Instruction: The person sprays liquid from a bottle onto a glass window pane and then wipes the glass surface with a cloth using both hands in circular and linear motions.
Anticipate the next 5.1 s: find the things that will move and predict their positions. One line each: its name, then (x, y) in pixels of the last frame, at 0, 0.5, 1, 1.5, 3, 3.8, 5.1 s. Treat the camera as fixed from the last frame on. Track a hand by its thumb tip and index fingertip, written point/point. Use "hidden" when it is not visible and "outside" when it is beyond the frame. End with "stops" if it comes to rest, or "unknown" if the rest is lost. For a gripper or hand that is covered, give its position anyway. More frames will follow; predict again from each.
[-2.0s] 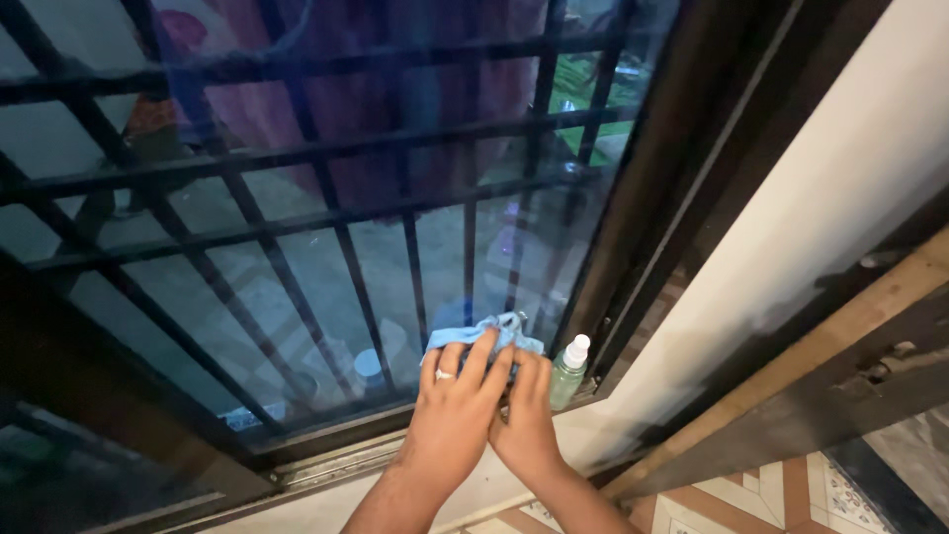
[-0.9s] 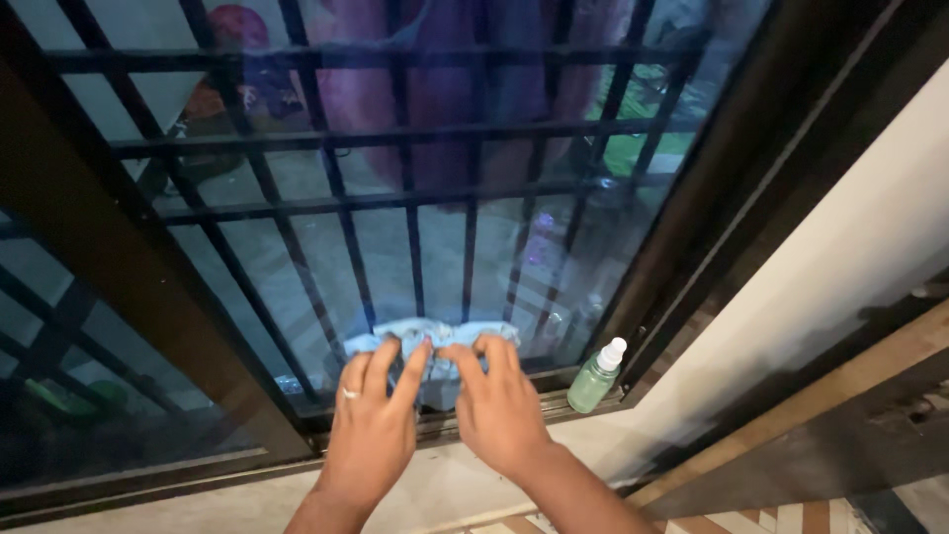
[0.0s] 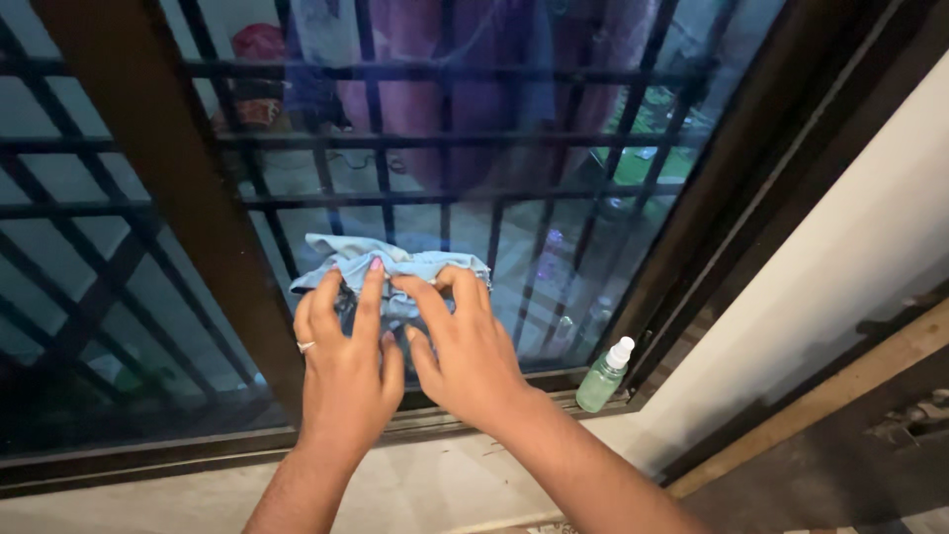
light blue cloth: (391, 282) (389, 350) (396, 376) (412, 241) (419, 22) (425, 164) (445, 215)
left hand: (388, 342)/(381, 273) (378, 411)/(370, 352) (396, 437)/(378, 368) (423, 299)/(403, 240) (291, 60)/(301, 8) (341, 71)/outside (324, 8)/outside
right hand: (414, 338)/(402, 284) (421, 396)/(387, 353) (420, 426)/(396, 375) (431, 308)/(425, 244) (368, 40)/outside (385, 173)/(355, 148) (441, 213)/(406, 158)

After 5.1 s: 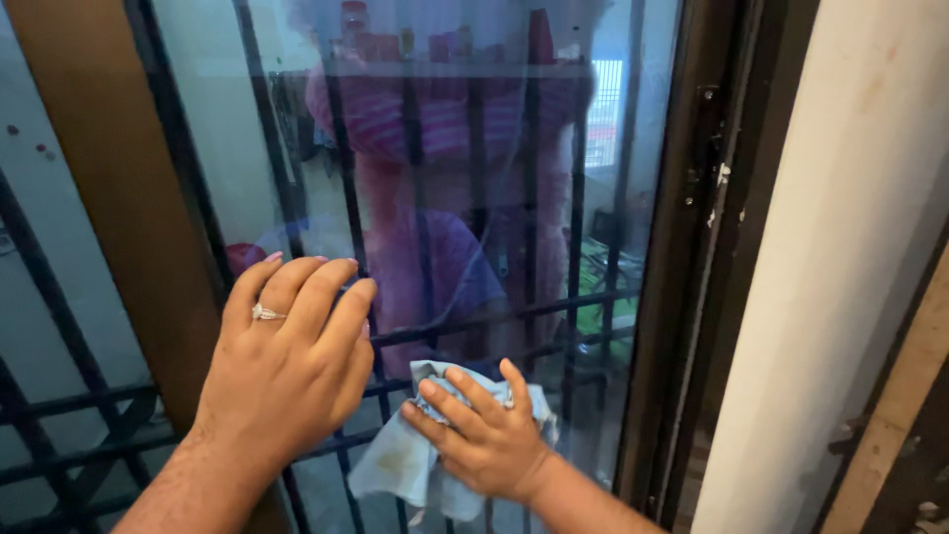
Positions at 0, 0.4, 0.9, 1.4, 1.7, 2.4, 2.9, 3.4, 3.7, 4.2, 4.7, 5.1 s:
light blue cloth: (449, 441) (585, 302) (451, 388) (440, 291) (425, 371) (401, 256) (397, 411) (410, 261) (466, 302) (570, 279) (563, 285) (568, 243)
left hand: (360, 335)/(361, 286) (362, 339)/(364, 292) (371, 338)/(367, 289) (371, 340)/(364, 273) (373, 348)/(356, 270) (371, 354)/(339, 276) (369, 362)/(338, 278) (365, 344)/(338, 280) (357, 342)/(340, 285) (364, 340)/(348, 288) (365, 343)/(350, 290) (396, 304)/(383, 250)
right hand: (444, 436)/(413, 401) (574, 298)/(576, 243) (439, 388)/(415, 339) (418, 298)/(376, 243) (377, 390)/(356, 356) (352, 266)/(296, 207) (344, 463)/(321, 453) (365, 278)/(320, 234) (444, 308)/(394, 260) (553, 288)/(540, 226) (551, 294)/(514, 246) (546, 248)/(523, 185)

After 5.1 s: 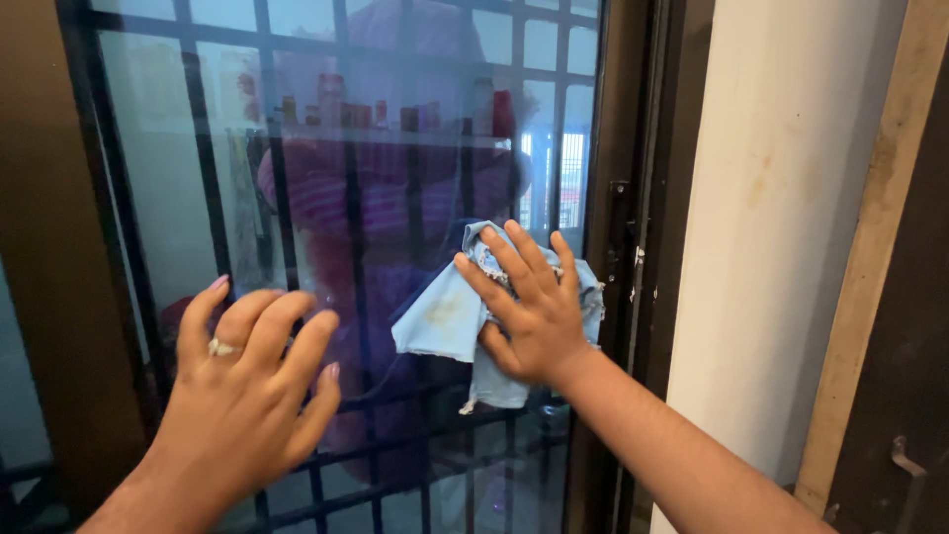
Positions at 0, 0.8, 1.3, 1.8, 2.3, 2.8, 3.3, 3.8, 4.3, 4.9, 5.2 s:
light blue cloth: (500, 314) (447, 338) (456, 278) (445, 231) (391, 147) (291, 150) (209, 138) outside (375, 154) outside outside
left hand: (329, 373)/(320, 320) (533, 429)/(532, 343) (523, 322)/(523, 247) (526, 275)/(530, 203) (483, 194)/(483, 106) (417, 195)/(389, 97) (327, 179)/(266, 79) (334, 19)/outside (463, 210)/(468, 120) outside outside
right hand: (481, 318)/(458, 260) (508, 371)/(507, 289) (555, 260)/(535, 220) (537, 196)/(534, 140) (503, 148)/(494, 86) (400, 149)/(395, 67) (312, 153)/(284, 58) (394, 70)/outside (471, 22)/outside (472, 23)/outside (476, 21)/outside

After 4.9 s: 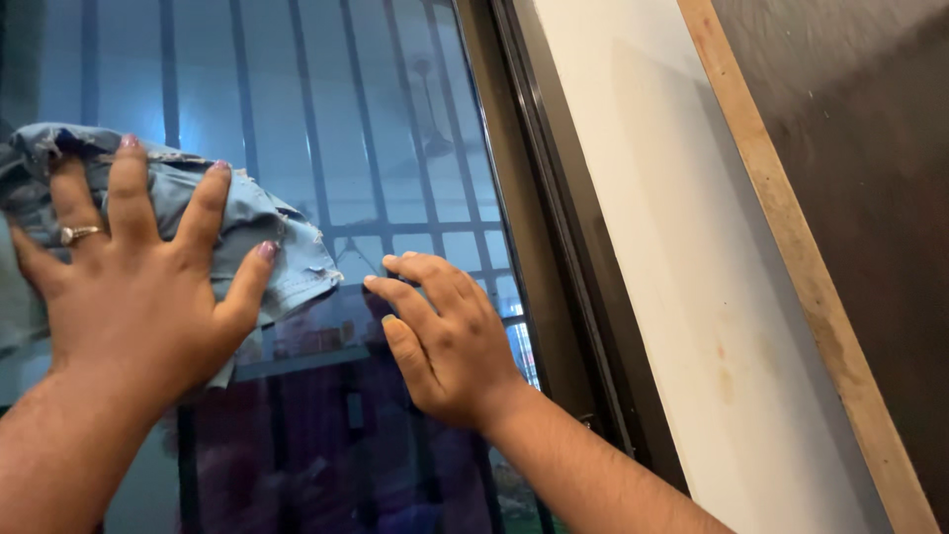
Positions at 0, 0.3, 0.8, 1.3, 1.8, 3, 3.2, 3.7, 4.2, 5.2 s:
light blue cloth: (163, 237) (186, 258) (253, 419) (174, 289) (201, 405) (362, 305) (409, 339) (325, 503) (304, 371) (360, 478)
left hand: (259, 258)/(214, 172) (295, 280)/(265, 190) (370, 464)/(369, 364) (260, 330)/(232, 239) (329, 427)/(303, 331) (129, 461)/(124, 388) (144, 467)/(134, 392) (154, 465)/(136, 388) (156, 473)/(124, 400) (156, 468)/(126, 401)
right hand: (390, 323)/(375, 280) (394, 321)/(384, 280) (396, 319)/(388, 282) (398, 319)/(389, 288) (399, 359)/(389, 315) (328, 302)/(330, 226) (378, 336)/(390, 260) outside/(243, 517) (258, 400)/(245, 314) (315, 525)/(308, 432)

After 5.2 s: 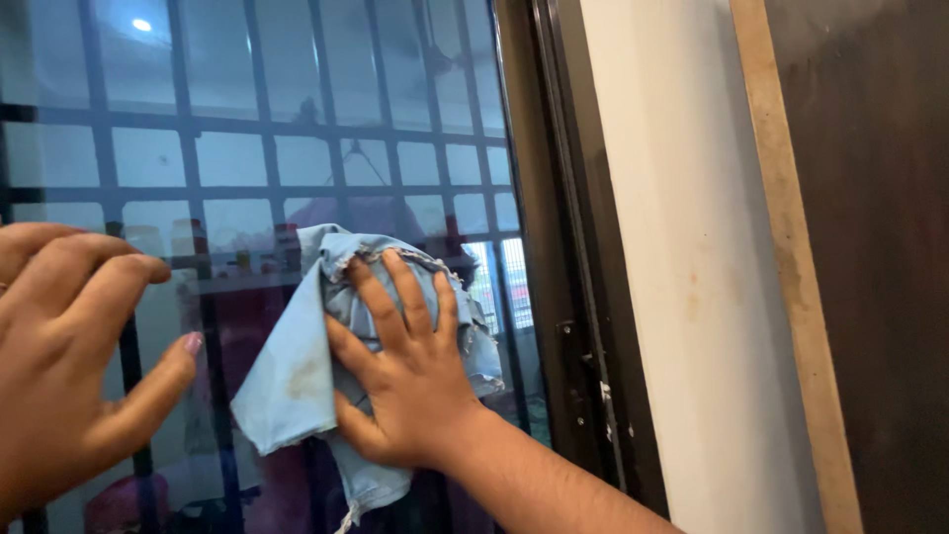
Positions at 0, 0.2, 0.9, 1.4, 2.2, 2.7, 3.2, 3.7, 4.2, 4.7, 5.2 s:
light blue cloth: (368, 359) (343, 304) (376, 338) (295, 322) (332, 408) (274, 305) (284, 298) (196, 162) (262, 71) (290, 244) (277, 148)
left hand: (186, 336)/(153, 275) (190, 339)/(149, 278) (183, 348)/(142, 278) (179, 340)/(139, 274) (183, 345)/(139, 277) (180, 341)/(131, 268) (172, 334)/(121, 257) (160, 298)/(106, 196) (159, 202)/(96, 113) (171, 215)/(118, 124) (200, 190)/(154, 82)
right hand: (329, 393)/(321, 317) (300, 341)/(287, 256) (326, 378)/(338, 286) (241, 367)/(209, 289) (294, 452)/(278, 377) (221, 365)/(178, 288) (214, 335)/(197, 247) (112, 266)/(74, 152) (197, 78)/outside (230, 268)/(232, 180) (195, 177)/(179, 81)

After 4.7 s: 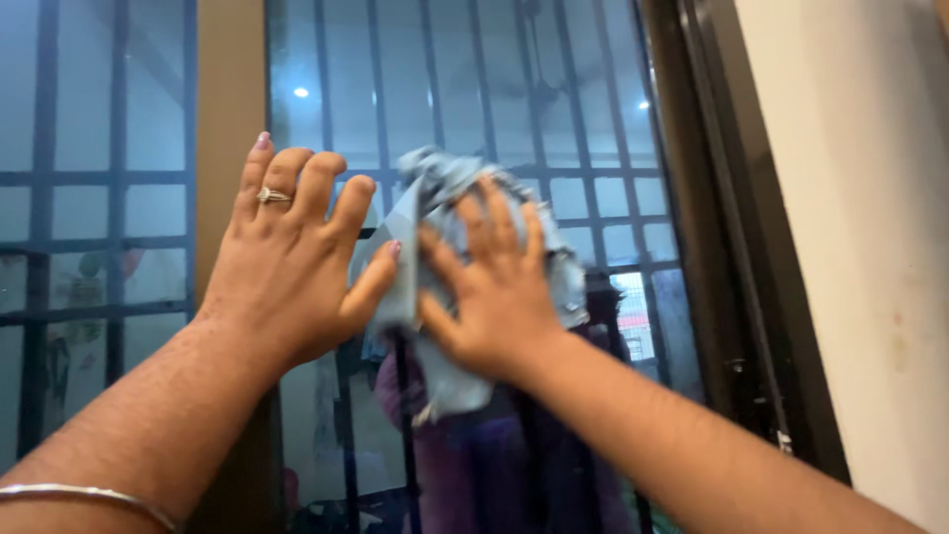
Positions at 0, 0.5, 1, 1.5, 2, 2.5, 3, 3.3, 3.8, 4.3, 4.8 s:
light blue cloth: (467, 274) (456, 191) (500, 187) (494, 267) (546, 173) (607, 231) (494, 317) (515, 198) (516, 256) (475, 452) (513, 434)
left hand: (388, 251)/(357, 181) (409, 231)/(380, 146) (414, 226)/(377, 165) (510, 291)/(507, 205) (573, 176)/(566, 101) (571, 249)/(578, 166) (484, 214)/(473, 135) (445, 199)/(429, 134) (414, 231)/(405, 167) (453, 351)/(445, 305) (477, 345)/(453, 347)
right hand: (419, 295)/(425, 221) (395, 219)/(389, 142) (457, 197)/(475, 131) (428, 321)/(413, 224) (492, 213)/(481, 125) (561, 245)/(570, 175) (466, 378)/(451, 298) (477, 219)/(477, 146) (475, 273)/(479, 199) (451, 495)/(423, 457) (498, 335)/(463, 333)

